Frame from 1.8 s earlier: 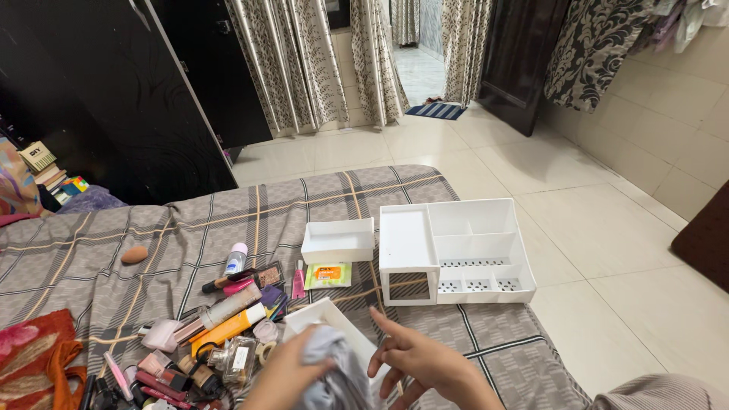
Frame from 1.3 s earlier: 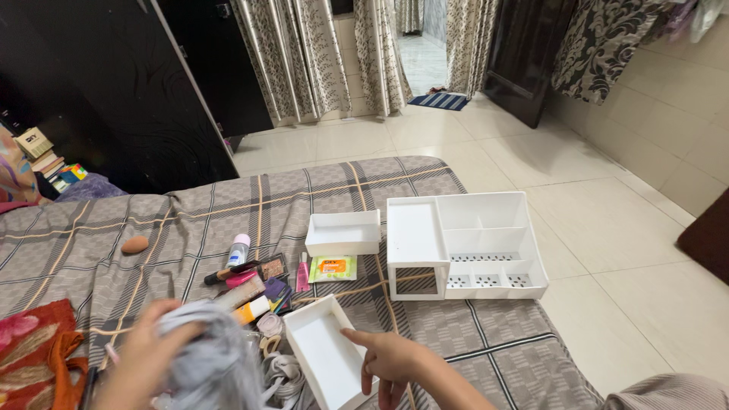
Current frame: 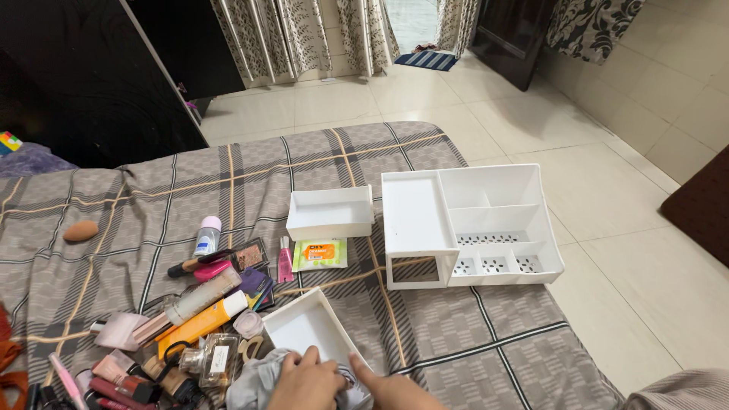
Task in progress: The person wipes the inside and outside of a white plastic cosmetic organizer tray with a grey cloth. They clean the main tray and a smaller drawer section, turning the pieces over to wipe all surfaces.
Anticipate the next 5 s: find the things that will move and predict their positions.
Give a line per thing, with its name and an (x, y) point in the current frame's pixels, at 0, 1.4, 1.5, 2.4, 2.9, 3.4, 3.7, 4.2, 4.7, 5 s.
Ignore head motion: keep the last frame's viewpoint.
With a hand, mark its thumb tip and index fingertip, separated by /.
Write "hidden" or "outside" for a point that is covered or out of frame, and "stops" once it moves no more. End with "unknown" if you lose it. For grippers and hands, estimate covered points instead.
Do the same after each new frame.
grey cloth: (260, 382) (251, 391) (252, 391) (246, 368) (245, 376) (241, 384) (239, 382) (239, 354) (263, 311) (246, 355)
small white plastic drawer: (317, 344) (305, 342) (304, 341) (288, 326) (287, 324) (284, 330) (283, 323) (278, 315) (283, 309) (278, 307)
left hand: (326, 392)/(336, 382) (322, 400)/(339, 378) (323, 389)/(332, 365) (293, 325)/(284, 299) (309, 340)/(309, 321) (307, 339)/(305, 317) (299, 328)/(293, 312) (287, 313)/(276, 301) (277, 304)/(264, 295) (310, 323)/(302, 310)
right hand: (382, 392)/(355, 358) outside/(348, 359) (363, 409)/(345, 348) (348, 363)/(339, 338) (332, 382)/(329, 327) (326, 400)/(320, 337) (326, 366)/(339, 313) (336, 355)/(327, 296) (341, 326)/(334, 299) (340, 323)/(335, 299)

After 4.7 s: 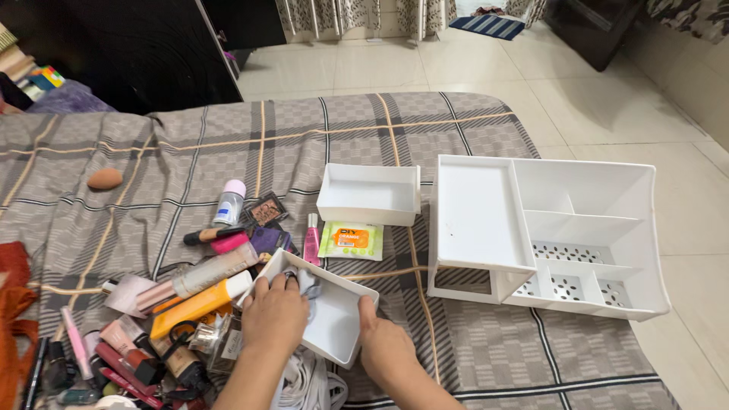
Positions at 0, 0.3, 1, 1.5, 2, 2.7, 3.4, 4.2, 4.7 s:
grey cloth: (290, 307) (267, 357) (270, 294) (286, 286) (294, 328) (245, 360) (301, 311) (292, 314) (305, 322)
small white plastic drawer: (312, 307) (307, 304) (313, 306) (319, 304) (351, 324) (332, 343) (342, 321) stops
left hand: (307, 302)/(294, 289) (342, 332)/(334, 312) (285, 278)/(288, 270) (276, 261)/(276, 253) (300, 298)/(282, 266) (222, 332)/(181, 308) (286, 304)/(286, 292) (301, 338)/(274, 293) (280, 311)/(296, 247)
right hand: (376, 337)/(371, 303) (375, 333)/(372, 303) (377, 347)/(361, 310) (372, 321)/(368, 311) (418, 335)/(406, 290) (380, 378)/(377, 301) (381, 360)/(370, 330) (380, 371)/(368, 341) (381, 355)/(366, 335)

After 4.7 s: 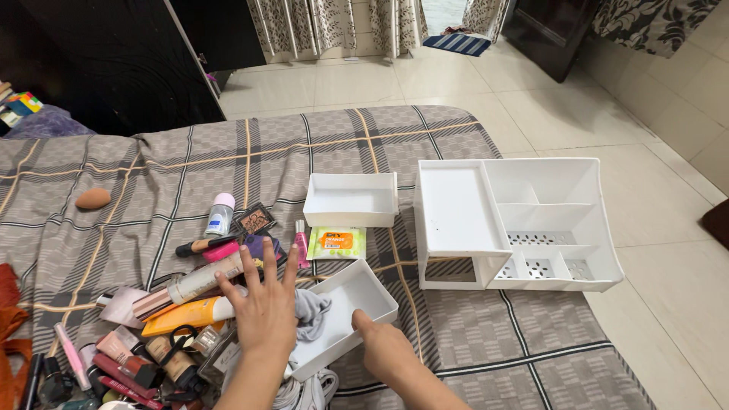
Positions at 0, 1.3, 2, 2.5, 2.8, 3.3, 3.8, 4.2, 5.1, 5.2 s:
grey cloth: (303, 313) (216, 301) (306, 325) (272, 393) (299, 382) (272, 364) (290, 374) (281, 361) outside outside
small white plastic drawer: (336, 317) (337, 319) (376, 327) (369, 327) (354, 376) (345, 352) (334, 330) (337, 347) (353, 304) (343, 328)
left hand: (279, 306)/(291, 245) (194, 291)/(159, 291) (310, 315)/(274, 288) (349, 370)/(365, 345) (307, 359)/(325, 338) (335, 342)/(334, 316) (365, 384)/(370, 382) (259, 308)/(270, 305) (282, 310)/(299, 301) (274, 335)/(288, 327)
right hand: (374, 343)/(360, 326) (383, 363)/(358, 336) (418, 358)/(410, 345) (463, 371)/(427, 353) (443, 348)/(404, 318) (429, 341)/(403, 313) (413, 358)/(396, 313) (448, 345)/(416, 296) (495, 389)/(441, 356) (490, 385)/(440, 367)

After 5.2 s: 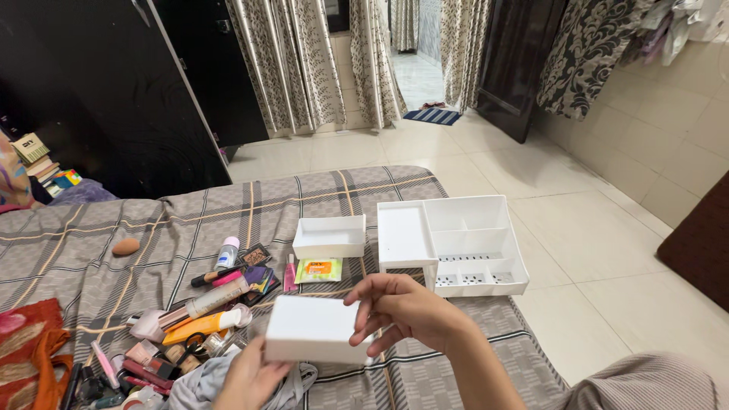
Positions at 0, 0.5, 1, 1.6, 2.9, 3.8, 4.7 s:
grey cloth: (207, 384) (231, 363) (328, 356) (245, 327) (280, 302) (277, 303) (306, 312)
small white plastic drawer: (319, 329) (317, 340) (317, 340) (317, 340) (334, 335) (331, 333) (324, 325)
left hand: (266, 333)/(277, 330) (200, 337)/(191, 341) (327, 342)/(308, 320) (281, 331)/(253, 315) (319, 329)/(318, 308) (312, 336)/(309, 311) (353, 366)/(342, 332)
right hand: (380, 311)/(352, 302) (338, 312)/(312, 308) (363, 296)/(345, 274) (372, 315)/(365, 301) (380, 389)/(369, 333) (374, 393)/(370, 332) (376, 380)/(372, 326)

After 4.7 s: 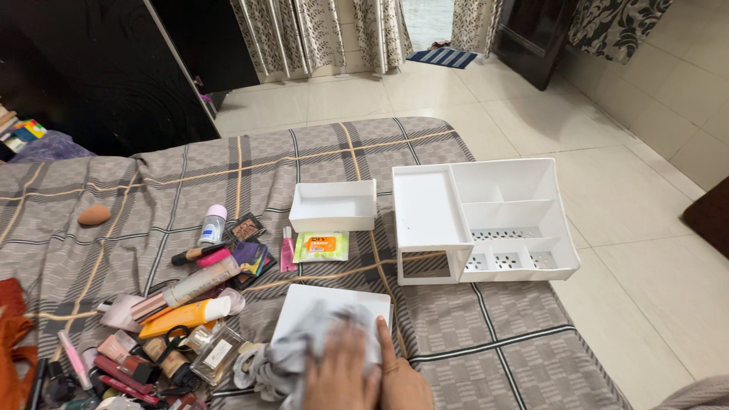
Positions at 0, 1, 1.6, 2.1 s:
grey cloth: (313, 342) outside stops
small white plastic drawer: (333, 323) (343, 324) (306, 301) (326, 314)
left hand: (369, 369)/(354, 329) (368, 317)/(355, 267) (306, 284)/(284, 265) (297, 273)/(289, 272)
right hand: (393, 378)/(389, 316) (383, 390)/(409, 337) (353, 346)/(366, 276) (340, 310)/(310, 241)

